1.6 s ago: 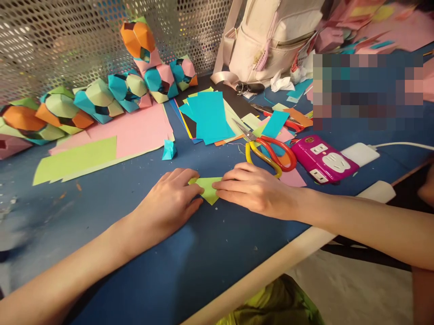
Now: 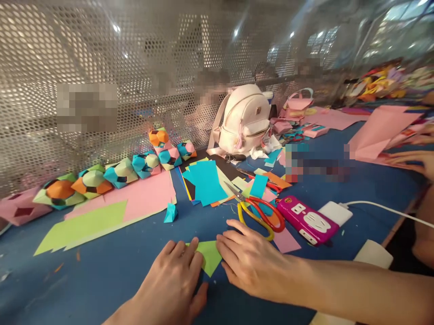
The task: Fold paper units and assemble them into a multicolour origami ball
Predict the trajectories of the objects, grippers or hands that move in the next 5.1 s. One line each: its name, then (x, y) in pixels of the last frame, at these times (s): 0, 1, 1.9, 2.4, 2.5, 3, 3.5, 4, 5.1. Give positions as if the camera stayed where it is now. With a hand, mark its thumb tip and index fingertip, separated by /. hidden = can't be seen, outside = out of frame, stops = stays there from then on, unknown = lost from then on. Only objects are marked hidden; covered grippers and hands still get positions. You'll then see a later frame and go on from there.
small green origami paper square: (210, 255) (209, 249) (199, 242) (213, 243) (215, 243) (213, 255) (212, 256) (212, 256) (217, 260)
left hand: (199, 278)/(201, 262) (205, 246)/(214, 259) (196, 235)/(190, 236) (194, 242)/(196, 243) (194, 244)/(197, 246) (189, 243)/(194, 246) (187, 244)/(195, 247) (188, 243)/(196, 248) (213, 266)/(213, 266)
right hand: (222, 264)/(215, 250) (217, 244)/(218, 251) (215, 240)/(214, 223) (223, 236)/(224, 238) (222, 236)/(224, 239) (226, 247)/(221, 258) (225, 256)/(220, 264) stops

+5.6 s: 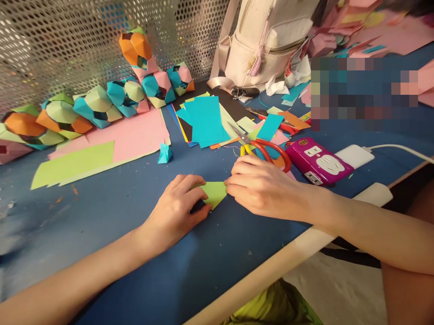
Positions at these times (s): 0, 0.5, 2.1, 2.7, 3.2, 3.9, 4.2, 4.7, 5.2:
small green origami paper square: (214, 193) (212, 194) hidden (187, 170) (201, 173) (197, 175) (196, 175) (193, 182) (193, 184)
left hand: (207, 202)/(206, 203) (207, 203)/(203, 205) (185, 180)/(186, 172) (184, 170)/(178, 148) (193, 181)/(187, 152) (186, 172)/(190, 161) (188, 173)/(189, 165) (194, 182)/(194, 170) (189, 174)/(187, 172)
right hand: (233, 186)/(239, 197) (225, 192)/(213, 186) unknown

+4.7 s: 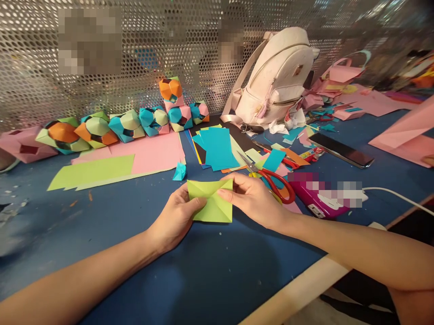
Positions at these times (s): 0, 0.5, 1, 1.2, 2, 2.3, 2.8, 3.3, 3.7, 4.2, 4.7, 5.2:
left hand: (213, 199)/(212, 189) (209, 192)/(205, 190) (201, 185)/(195, 186) (206, 191)/(200, 190) (209, 194)/(202, 192) (209, 193)/(203, 193) (205, 191)/(203, 188) (204, 195)/(203, 186) (204, 196)/(201, 191) (204, 190)/(205, 190) (210, 193)/(210, 196) (217, 201)/(212, 204)
right hand: (218, 192)/(218, 191) (218, 189)/(224, 196) (223, 187)/(219, 183) (222, 187)/(217, 182) (221, 185)/(223, 185) (221, 184)/(222, 186) (221, 182)/(223, 184) (219, 187)/(219, 188) (220, 185)/(219, 184) (220, 185)/(219, 188) (219, 193)/(219, 191) (221, 197)/(220, 199)

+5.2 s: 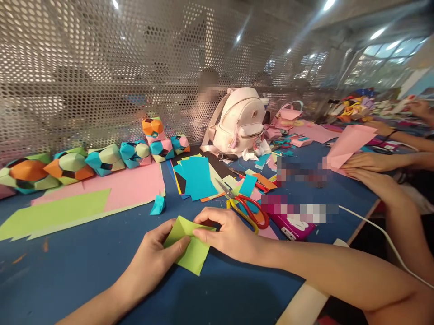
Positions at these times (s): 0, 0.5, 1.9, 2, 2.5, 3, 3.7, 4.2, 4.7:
small green origami paper square: (190, 244) (192, 245) (186, 236) (187, 237) (186, 237) (193, 241) (189, 234) (191, 236) (192, 238)
left hand: (193, 236)/(190, 239) (197, 243)/(190, 232) (193, 237)/(189, 217) (193, 236)/(189, 218) (186, 233)/(180, 228) (192, 238)/(184, 232) (187, 236)/(181, 222) (185, 235)/(178, 227) (187, 234)/(189, 219)
right hand: (196, 231)/(195, 234) (198, 235)/(198, 237) (194, 235)/(197, 233) (193, 237)/(195, 233) (196, 227)/(200, 234) (198, 229)/(201, 234) (199, 225)/(198, 222) (199, 223)/(200, 218) (200, 222)/(206, 212)

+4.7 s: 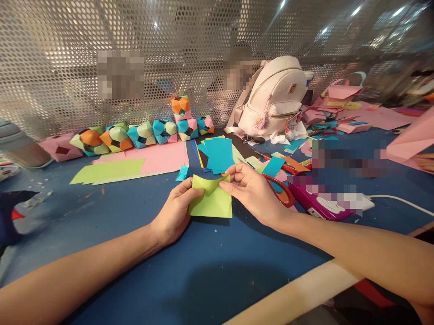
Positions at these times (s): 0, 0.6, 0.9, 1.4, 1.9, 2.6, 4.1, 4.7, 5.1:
small green origami paper square: (211, 196) (213, 196) (211, 198) (217, 199) (211, 202) (211, 207) (210, 195) stops
left hand: (207, 191)/(210, 181) (215, 195)/(212, 182) (214, 195)/(212, 182) (207, 191)/(205, 191) (196, 192)/(203, 194) (196, 194)/(204, 197) (210, 191)/(207, 185) (210, 192)/(211, 185) (205, 190)/(209, 185)
right hand: (220, 182)/(226, 177) (219, 185)/(221, 183) (218, 188)/(220, 188) (218, 189)/(223, 190) (223, 200)/(212, 197) (223, 209)/(215, 209) (213, 200)/(213, 196) (216, 195)/(217, 195) (217, 192)/(222, 193)

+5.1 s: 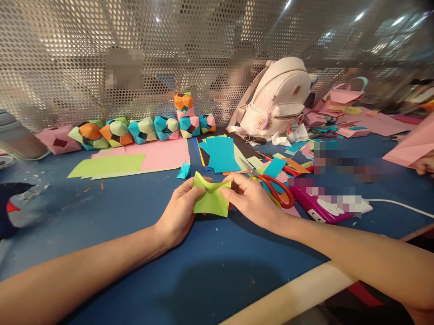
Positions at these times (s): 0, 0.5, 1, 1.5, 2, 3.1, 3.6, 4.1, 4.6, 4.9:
small green origami paper square: (212, 195) (216, 198) (218, 198) (218, 200) (215, 199) (214, 201) stops
left hand: (208, 188)/(212, 183) (211, 184)/(217, 185) (219, 188)/(219, 198) (220, 189)/(219, 197) (217, 188)/(215, 198) (217, 189)/(214, 195) (219, 189)/(214, 195) (219, 192)/(213, 198) (214, 194)/(218, 195) (214, 196)/(215, 195)
right hand: (220, 190)/(224, 192) (221, 187)/(224, 192) (219, 187)/(225, 190) (220, 190)/(222, 195) (215, 200)/(221, 196) (221, 193)/(222, 197) (223, 192)/(223, 198) (221, 193)/(221, 198) (228, 194)/(215, 200) (228, 197)/(215, 203)

